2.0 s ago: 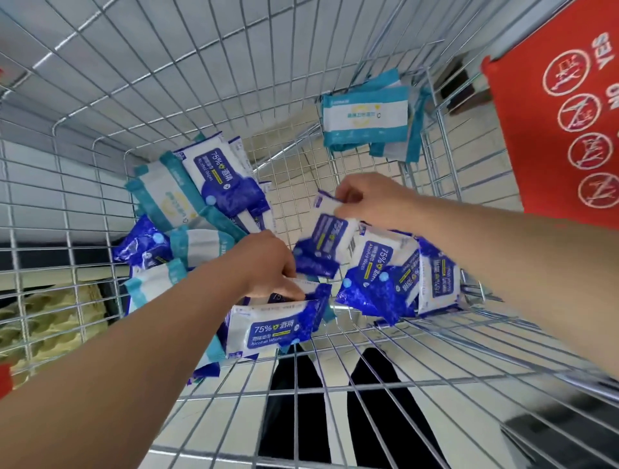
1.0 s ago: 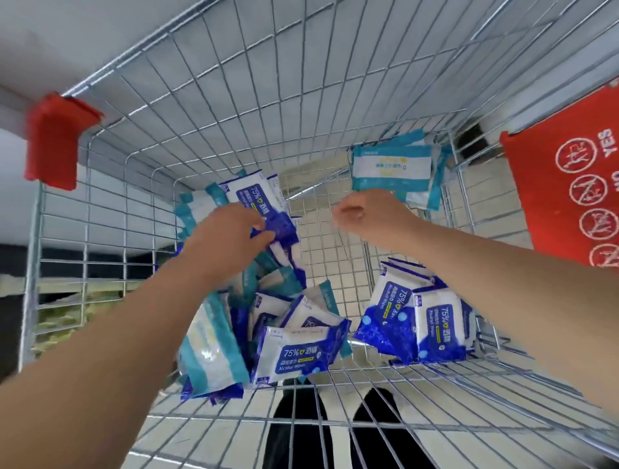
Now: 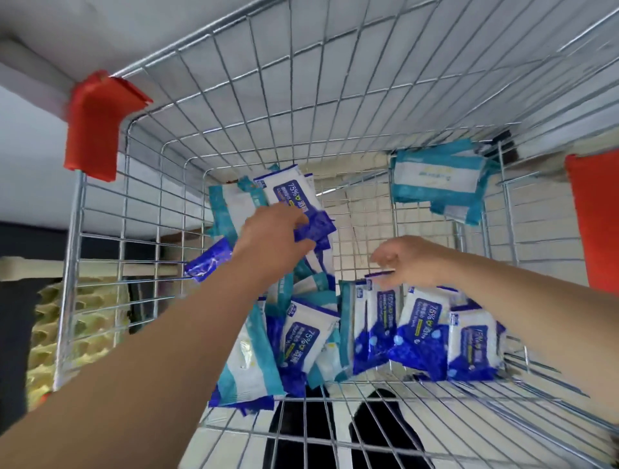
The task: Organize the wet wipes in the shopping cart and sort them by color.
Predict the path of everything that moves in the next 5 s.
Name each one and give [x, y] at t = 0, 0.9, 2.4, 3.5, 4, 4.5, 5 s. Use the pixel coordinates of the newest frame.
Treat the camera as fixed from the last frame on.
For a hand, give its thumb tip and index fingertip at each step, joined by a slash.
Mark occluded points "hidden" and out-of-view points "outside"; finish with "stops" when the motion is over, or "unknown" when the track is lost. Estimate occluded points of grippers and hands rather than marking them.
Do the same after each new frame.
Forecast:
blue alcohol wipes pack: [375, 321] [387, 330] [472, 349] stops
teal and white wipes pack: [239, 208] [239, 208] [326, 221] [358, 217] [438, 195] [473, 173] [488, 163]
teal and white wipes pack: hidden hidden [256, 212] [274, 201] [328, 192] [421, 164] [447, 171]
left hand: [312, 238]/[305, 218] [338, 263]/[335, 257] [256, 223]/[221, 195] [290, 257]/[288, 238] [303, 164]/[294, 171] [397, 174]/[396, 170] [419, 172]/[401, 172]
right hand: [378, 288]/[369, 259] [380, 298]/[385, 292] [337, 222]/[332, 217] [361, 221]/[356, 211] [437, 202]/[436, 194] [478, 197]/[479, 203] [474, 196]/[470, 206]

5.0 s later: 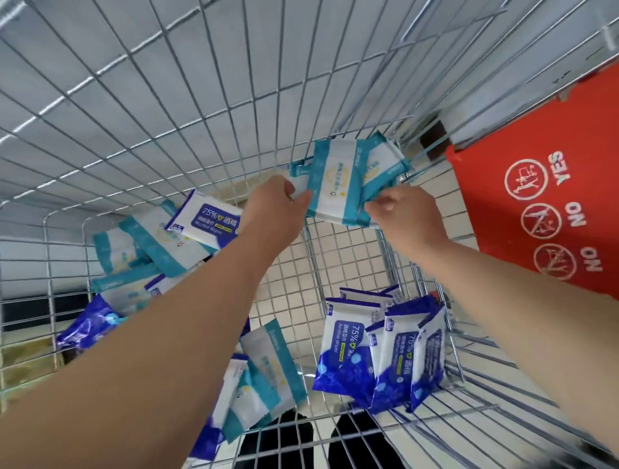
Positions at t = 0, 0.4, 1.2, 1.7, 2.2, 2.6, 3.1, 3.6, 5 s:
blue alcohol wipes pack: [208, 221] [225, 224] [244, 240] [219, 268] [269, 232] [266, 233] [338, 243] [423, 334] [428, 376]
bunch of blue alcohol wipes packs: hidden hidden [167, 234] [167, 234] [188, 251] [213, 258] [259, 287] [371, 370] [357, 373]
teal and white wipes pack: [116, 250] [123, 249] [136, 247] [139, 249] [118, 239] [118, 239] [118, 239] [118, 239] [133, 240]
left hand: [306, 186]/[293, 188] [158, 240]/[155, 237] [87, 249]/[84, 215] [125, 275]/[104, 242] [173, 240]/[164, 219] [202, 239]/[189, 222] [256, 253]/[265, 241] [366, 350]/[352, 341] [134, 258]/[101, 250]
right hand: [371, 202]/[373, 211] [240, 227]/[244, 219] [213, 260]/[231, 235] [189, 296]/[192, 280] [236, 245]/[244, 230] [237, 242]/[245, 231] [323, 261]/[308, 244] [428, 353]/[433, 336] [165, 280]/[183, 265]

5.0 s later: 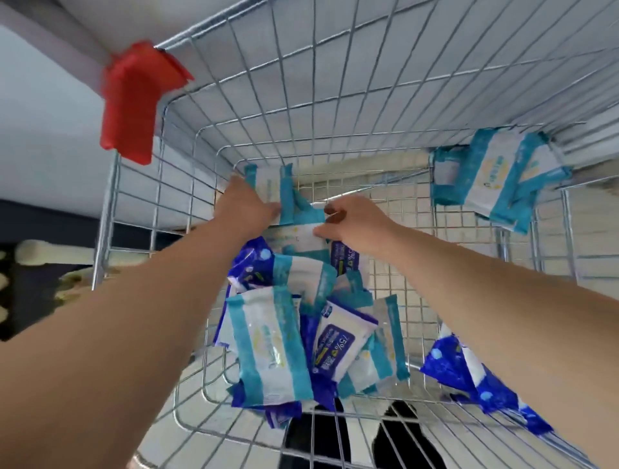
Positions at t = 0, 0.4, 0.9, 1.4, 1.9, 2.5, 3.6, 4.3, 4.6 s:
teal and white wipes pack: [298, 237] [311, 221] [473, 201] [538, 183] [554, 182] [512, 176] stops
teal and white wipes pack: [271, 191] [266, 186] [379, 181] [504, 165] [536, 164] [565, 153] stops
teal and white wipes pack: hidden hidden [276, 195] [276, 195] [276, 195] [276, 195] [302, 215] [297, 235] [318, 231]
teal and white wipes pack: hidden hidden [260, 223] [260, 223] [260, 223] hidden hidden [301, 194] [299, 187]
left hand: [280, 206]/[247, 193] [251, 192]/[250, 185] [352, 185]/[356, 168] [482, 180]/[475, 153] [503, 158]/[469, 148] [282, 214]/[272, 190] [300, 211]/[283, 167] [285, 211]/[274, 204] [316, 233]/[288, 201]
right hand: [310, 232]/[320, 223] [334, 210]/[327, 208] [518, 180]/[507, 182] [561, 199]/[547, 161] [572, 179]/[573, 151] [366, 215]/[362, 190] [346, 240]/[342, 221] [355, 250]/[347, 230] [356, 270]/[350, 250]

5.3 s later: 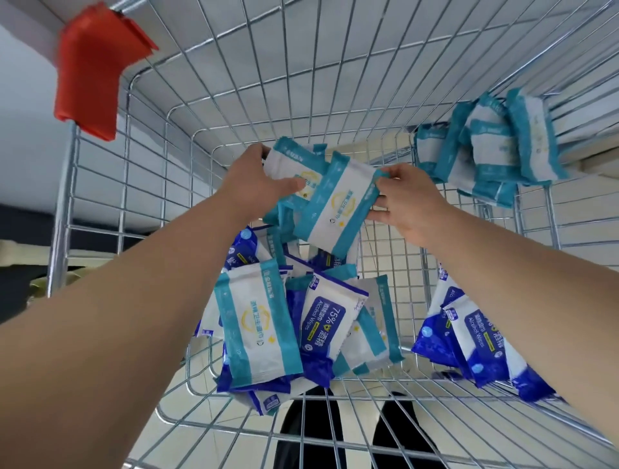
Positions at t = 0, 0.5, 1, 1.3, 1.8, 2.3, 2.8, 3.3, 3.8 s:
teal and white wipes pack: [339, 205] [399, 194] [527, 151] [519, 151] [514, 128] stops
teal and white wipes pack: [295, 172] [350, 156] [482, 113] [473, 119] [481, 137] stops
blue alcohol wipes pack: [331, 257] [331, 257] [331, 257] [331, 257] [331, 257] [328, 240] [338, 215] [363, 301] [369, 260]
blue alcohol wipes pack: [247, 248] [247, 248] [247, 248] [247, 248] [250, 242] [252, 237] [257, 234] [271, 283] [238, 192]
blue alcohol wipes pack: [327, 322] [327, 322] [327, 322] [327, 322] [327, 322] [327, 322] [327, 322] [327, 322] [329, 296]
teal and white wipes pack: [257, 323] [257, 323] [257, 323] [257, 323] [257, 323] [257, 323] [257, 323] [257, 323] [252, 247]
left hand: [306, 182]/[280, 158] [366, 159]/[363, 163] [520, 116]/[503, 126] [516, 122]/[494, 133] [375, 192]/[359, 181] [251, 250]/[240, 212] [243, 212]/[237, 200] [263, 269]/[249, 239] [226, 194]/[200, 160]
right hand: [374, 183]/[371, 180] [414, 186]/[410, 180] [566, 141]/[563, 135] [572, 149]/[553, 129] [467, 198]/[462, 181] [339, 240]/[357, 210] [344, 213]/[348, 206] [359, 293]/[368, 288] [365, 246]/[366, 248]

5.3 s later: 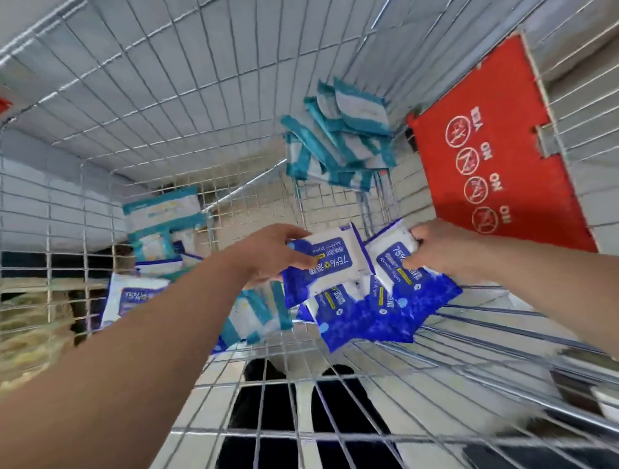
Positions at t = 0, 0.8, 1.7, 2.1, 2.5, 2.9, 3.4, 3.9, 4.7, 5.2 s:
blue alcohol wipes pack: [411, 271] [421, 280] [417, 289] stops
blue alcohol wipes pack: [326, 263] [367, 303] [376, 306] stops
teal and white wipes pack: [162, 213] [162, 213] [162, 213] [162, 213] [162, 213] [162, 213] [175, 204] [227, 242] [230, 240] [287, 187]
teal and white wipes pack: [153, 247] [153, 247] [153, 247] [153, 247] [153, 247] [162, 245] [155, 240] [135, 230] [162, 252] [222, 285]
teal and white wipes pack: hidden [218, 285] [218, 285] [218, 285] [218, 285] [218, 285] [218, 285] [218, 285] [220, 285] [285, 240]
left hand: [313, 269]/[317, 245] [344, 280]/[351, 252] [230, 251]/[229, 243] [151, 268]/[153, 272] [163, 266]/[164, 259] [165, 245]/[162, 232] [167, 240]/[159, 225] [119, 211]/[113, 204] [145, 244]/[136, 239] [214, 275]/[211, 261]
right hand: [404, 271]/[408, 258] [431, 264]/[437, 259] [308, 235]/[307, 216] [219, 272]/[218, 244] [216, 269]/[215, 249] [202, 221]/[206, 204] [211, 214]/[217, 213] [248, 269]/[241, 240] [238, 272]/[234, 260] [309, 213]/[296, 198]

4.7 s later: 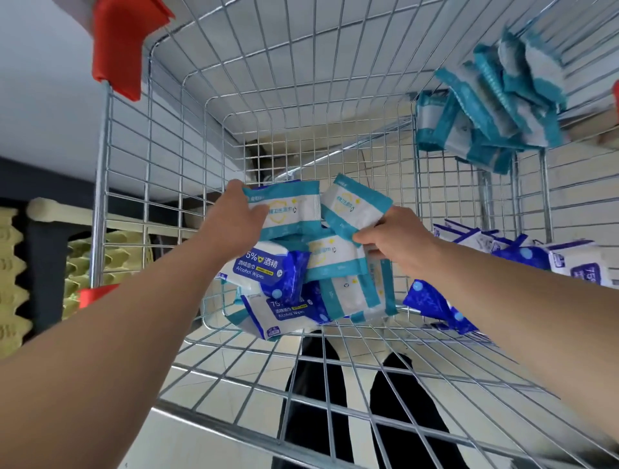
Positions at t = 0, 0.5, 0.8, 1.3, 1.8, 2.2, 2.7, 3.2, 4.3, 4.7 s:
teal and white wipes pack: [355, 207] [447, 153] [461, 157] [595, 52] [613, 45] outside hidden hidden hidden hidden
teal and white wipes pack: [283, 209] [343, 254] [366, 279] [388, 174] [507, 56] [566, 44] [583, 52] outside [564, 34] [564, 34]
teal and white wipes pack: [334, 254] [420, 215] [431, 220] [505, 143] [526, 109] [553, 109] [541, 117] [571, 91] hidden hidden
teal and white wipes pack: [349, 293] [349, 293] [347, 305] [388, 220] [498, 103] [541, 95] [538, 104] [574, 76] hidden hidden
blue alcohol wipes pack: hidden hidden hidden [347, 277] [347, 277] [347, 277] [347, 277] hidden [331, 267] [335, 265]
left hand: [264, 198]/[251, 191] [331, 242]/[323, 227] [342, 275]/[343, 251] [359, 183]/[365, 163] [476, 85]/[475, 72] [540, 53]/[491, 72] [525, 81]/[491, 97] [540, 70]/[513, 73] [282, 258]/[277, 243] [282, 241]/[270, 246]
right hand: [355, 243]/[352, 229] [457, 188]/[442, 168] [469, 191]/[453, 172] [565, 125]/[567, 94] [572, 109]/[590, 91] [586, 74]/[588, 72] [564, 98]/[564, 101] [582, 84]/[589, 84] [340, 266]/[340, 242] [339, 248]/[342, 242]

